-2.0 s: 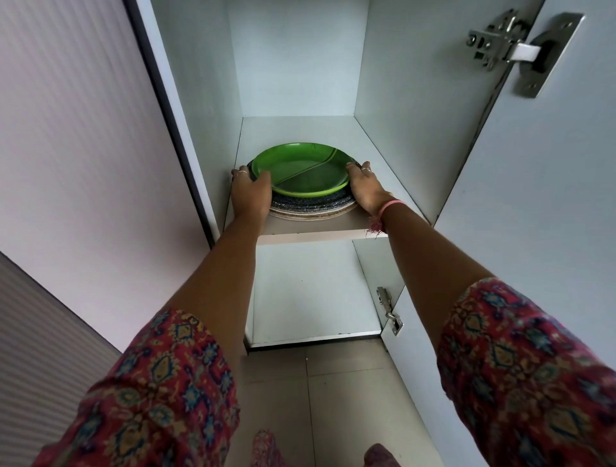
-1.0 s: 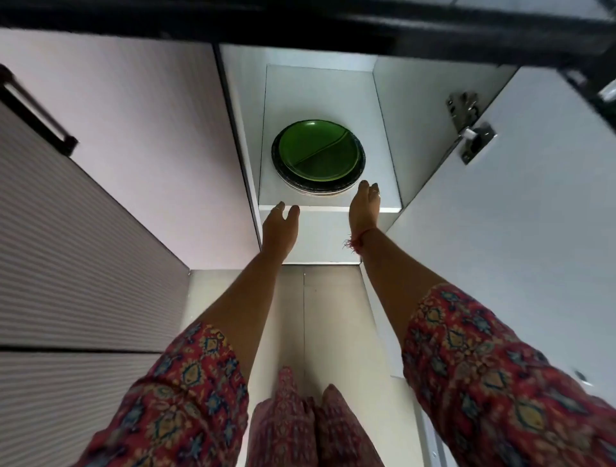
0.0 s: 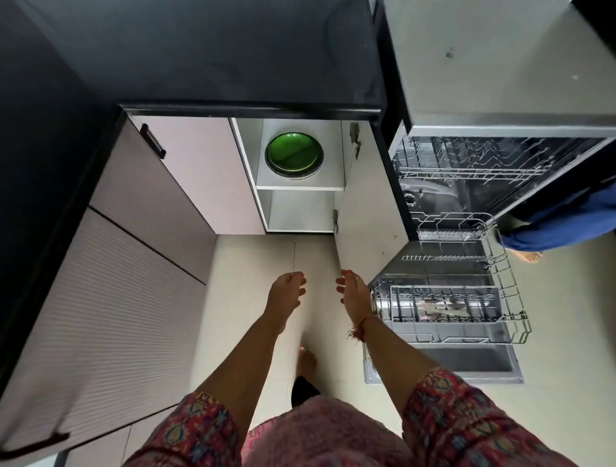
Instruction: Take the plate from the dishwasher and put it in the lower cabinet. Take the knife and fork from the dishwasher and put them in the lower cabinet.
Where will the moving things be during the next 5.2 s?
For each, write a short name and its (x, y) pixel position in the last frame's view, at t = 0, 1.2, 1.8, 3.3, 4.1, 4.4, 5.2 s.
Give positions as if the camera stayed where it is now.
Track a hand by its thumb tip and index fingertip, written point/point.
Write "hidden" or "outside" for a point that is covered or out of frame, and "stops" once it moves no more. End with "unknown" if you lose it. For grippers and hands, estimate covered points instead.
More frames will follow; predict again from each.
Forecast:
steel fork: hidden hidden hidden hidden hidden (385, 370) (274, 334)
steel table knife: hidden hidden hidden hidden hidden (379, 364) (269, 328)
left hand: (302, 275)/(307, 276) (462, 338)/(472, 338) (440, 313)/(447, 311) (435, 321)/(436, 319) (430, 335)/(445, 339) (382, 357)/(398, 365) (283, 332)/(287, 328)
right hand: (347, 273)/(338, 274) (498, 324)/(492, 331) (444, 304)/(433, 297) (429, 315)/(429, 313) (443, 347)/(435, 348) (388, 400)/(379, 397) (277, 352)/(260, 345)

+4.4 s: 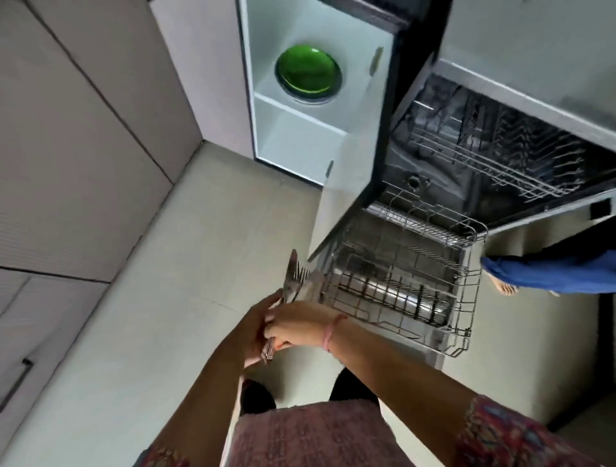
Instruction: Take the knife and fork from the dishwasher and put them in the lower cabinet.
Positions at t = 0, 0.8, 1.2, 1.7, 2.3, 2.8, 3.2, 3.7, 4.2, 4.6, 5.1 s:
steel fork: (285, 308) (178, 223) (212, 153) (258, 146) (291, 154) (304, 155) stops
steel table knife: (282, 300) (174, 214) (207, 150) (253, 141) (275, 150) (276, 145) (278, 147) (279, 146) (293, 155) stops
steel table knife: hidden (180, 216) (212, 149) (256, 142) (273, 151) (275, 147) stops
steel fork: hidden (181, 227) (213, 160) (256, 148) (273, 154) (274, 148) stops
left hand: (288, 295)/(302, 310) (195, 229)/(201, 226) (220, 163)/(229, 158) (258, 147)/(267, 150) (280, 154)/(281, 155) (280, 148)/(280, 148) stops
right hand: (273, 337)/(268, 332) (174, 241)/(161, 230) (204, 171)/(219, 166) (258, 156)/(258, 158) (289, 159)/(289, 158) (301, 162)/(306, 159) (302, 161)/(305, 161) (274, 155)/(280, 158) (287, 160)/(293, 163) (293, 164)/(299, 163) (274, 158)/(274, 158)

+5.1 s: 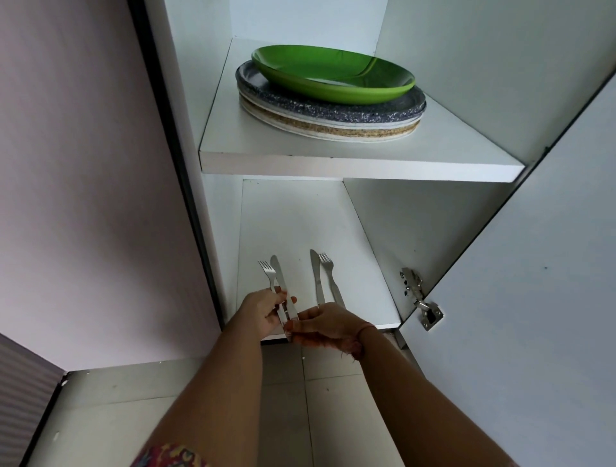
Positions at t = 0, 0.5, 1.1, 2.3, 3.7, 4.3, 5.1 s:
steel table knife: (286, 297) (317, 289) (311, 286) stops
steel fork: (277, 299) (268, 300) (278, 292) (285, 289) (297, 286) stops
left hand: (285, 298)/(289, 294) (275, 297)/(277, 293) (284, 290)/(282, 288) (289, 291)/(284, 286) (272, 299)/(275, 298) (276, 296)/(278, 296) (274, 327)/(280, 327)
right hand: (289, 325)/(287, 324) (314, 307)/(315, 310) (325, 315)/(321, 307) (289, 333)/(281, 324) (300, 304)/(302, 310) (306, 294)/(308, 298) (382, 260)/(377, 264)

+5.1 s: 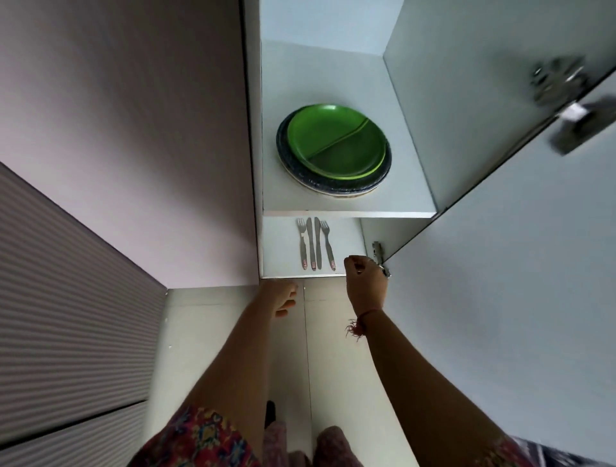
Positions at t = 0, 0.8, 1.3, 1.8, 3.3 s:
pale pink cabinet door: (515, 279) (588, 295) (525, 262) (427, 198) (351, 241)
left hand: (294, 286)/(297, 288) outside unknown

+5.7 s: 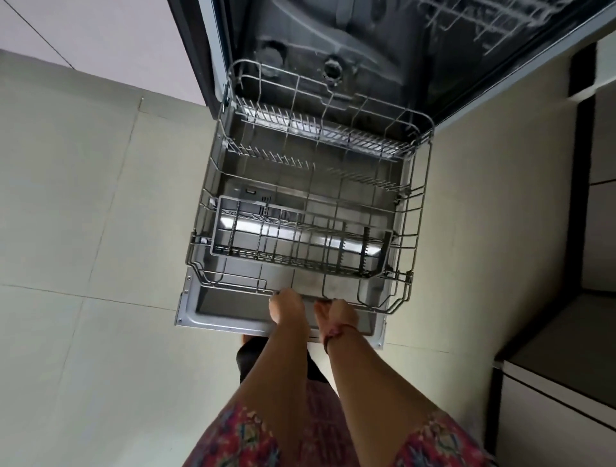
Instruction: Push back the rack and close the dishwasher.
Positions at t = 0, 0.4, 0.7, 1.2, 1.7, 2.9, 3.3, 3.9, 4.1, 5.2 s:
wire dishwasher rack with cutlery tray: (313, 193) (323, 135) (336, 70) (345, 22) (342, 20) hidden hidden (338, 67) (338, 67) hidden
stainless steel dishwasher door: (300, 231) (300, 231) (300, 231) (300, 231) (300, 231) (300, 231) (294, 246) (319, 236) (337, 208) outside
right hand: (335, 300)/(330, 298) (341, 242)/(337, 237) (357, 165)/(352, 160) (371, 80)/(371, 76) (373, 65)/(364, 67) (306, 349)/(296, 346) (308, 339)/(293, 335) (369, 349)/(345, 337) (391, 335)/(378, 321) outside

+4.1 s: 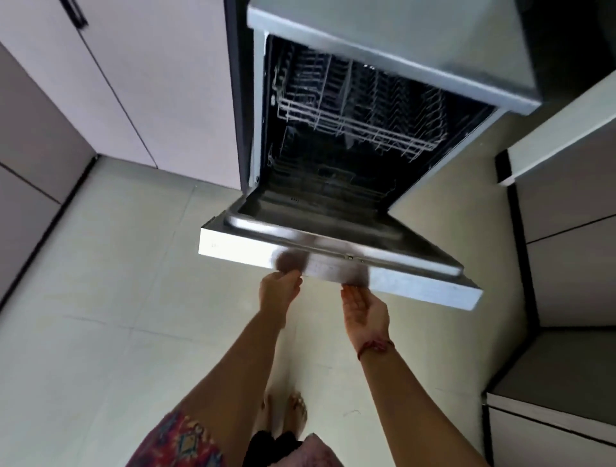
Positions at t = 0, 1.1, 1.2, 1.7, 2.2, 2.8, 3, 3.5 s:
stainless steel dishwasher door: (332, 236) (362, 139) (362, 141) (359, 138) (360, 135) (362, 132) (361, 131) (359, 135)
left hand: (299, 276)/(301, 282) (343, 85)/(341, 15) (344, 79)/(345, 6) (339, 72)/(347, 16) (340, 63)/(347, 17) (347, 51)/(348, 15) (347, 51)/(348, 17) (341, 61)/(346, 18)
right hand: (361, 291)/(354, 282) (408, 99)/(447, 65) (408, 96)/(442, 48) (420, 90)/(434, 46) (421, 87)/(435, 49) stops

